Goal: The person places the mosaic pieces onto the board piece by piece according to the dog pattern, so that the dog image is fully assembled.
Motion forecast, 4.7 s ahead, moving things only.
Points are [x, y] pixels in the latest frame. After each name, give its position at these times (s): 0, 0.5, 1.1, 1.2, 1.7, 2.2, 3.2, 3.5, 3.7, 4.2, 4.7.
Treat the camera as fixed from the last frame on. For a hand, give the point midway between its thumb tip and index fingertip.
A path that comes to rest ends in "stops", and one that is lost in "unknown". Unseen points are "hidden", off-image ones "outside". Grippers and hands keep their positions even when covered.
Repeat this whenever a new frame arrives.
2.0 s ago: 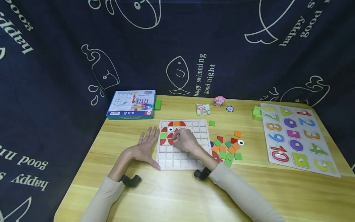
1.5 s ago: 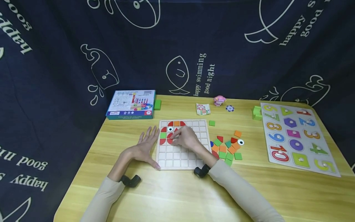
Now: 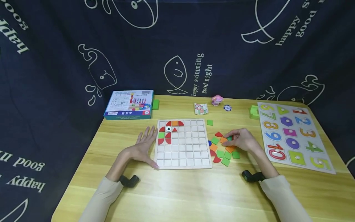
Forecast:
orange square tile: [224, 140] [209, 137] [176, 140] stops
round white eye tile: [239, 141] [239, 141] [239, 141] [239, 141] [239, 141] [240, 142] [241, 139] [236, 133] [203, 128] [182, 128] [181, 129]
right hand: [227, 142] [212, 139] [179, 141] [179, 141] [194, 134] [243, 142] [243, 140] [236, 135] [206, 129] [184, 129] [184, 129]

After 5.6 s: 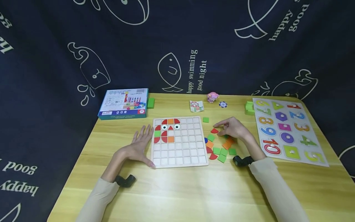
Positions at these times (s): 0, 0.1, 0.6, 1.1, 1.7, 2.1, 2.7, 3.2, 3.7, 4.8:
red quarter-circle tile: [214, 131] [214, 130] [217, 130] [216, 129] [184, 126] stops
green square tile: [211, 138] [211, 138] [211, 138] [211, 138] [211, 138] [211, 138] [211, 138] [211, 138] [210, 138] [184, 132]
right hand: [218, 130] [218, 131] [222, 129] [220, 130] [187, 128] [187, 126] [197, 124] [219, 138] [214, 139] [187, 133]

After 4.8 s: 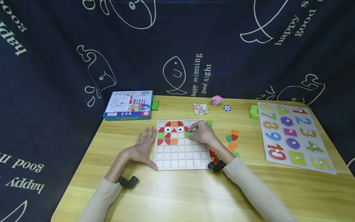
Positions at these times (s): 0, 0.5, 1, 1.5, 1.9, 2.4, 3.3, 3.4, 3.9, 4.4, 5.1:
red quarter-circle tile: [235, 138] [235, 138] [235, 137] [229, 134] [225, 134] [222, 132] [181, 135] stops
red quarter-circle tile: [212, 154] [212, 154] [212, 154] [212, 154] [212, 154] [212, 154] [212, 154] [212, 154] [212, 154] [212, 154] [220, 146]
orange square tile: [213, 148] [213, 148] [213, 148] [213, 148] [213, 148] [213, 148] [213, 148] [213, 148] [213, 148] [213, 148] [224, 142]
right hand: [191, 135] [196, 134] [240, 140] [232, 135] [228, 135] [223, 133] [184, 135] [184, 136] [190, 134] [217, 149] [221, 146]

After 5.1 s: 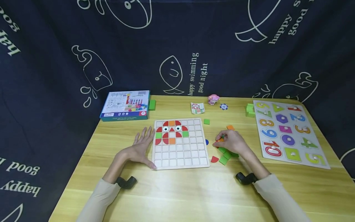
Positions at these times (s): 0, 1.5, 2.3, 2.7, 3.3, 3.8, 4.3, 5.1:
red quarter-circle tile: [217, 144] [180, 140] stops
red quarter-circle tile: [214, 160] [214, 160] [214, 160] [214, 160] [214, 160] [214, 158] [208, 148] [187, 141]
right hand: [218, 144] [180, 141] [189, 137] [228, 141] [217, 157] [218, 159] [212, 151] [191, 142]

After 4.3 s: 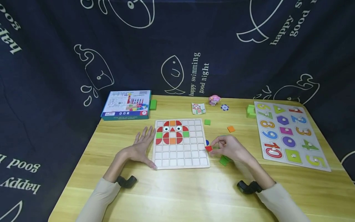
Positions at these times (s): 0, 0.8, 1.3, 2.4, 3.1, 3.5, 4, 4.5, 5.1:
red quarter-circle tile: [209, 149] [187, 141] stops
green square tile: [223, 150] [223, 150] [223, 150] [223, 150] [219, 147] [218, 145] [180, 146] [176, 147] [175, 147]
right hand: [212, 152] [191, 142] [190, 141] [228, 150] [221, 147] [221, 147] [183, 148] [179, 148] [178, 148]

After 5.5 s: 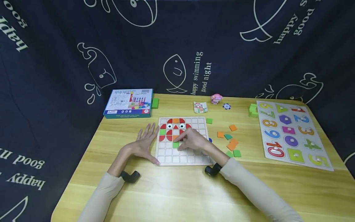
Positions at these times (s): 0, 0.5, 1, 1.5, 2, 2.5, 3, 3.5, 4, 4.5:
green square tile: [209, 121] [209, 121] [210, 123] [198, 136] [178, 151] stops
right hand: [179, 146] [216, 125] [214, 124] [203, 137] [181, 154] [181, 154] [178, 153] [203, 144] [230, 160] [224, 159]

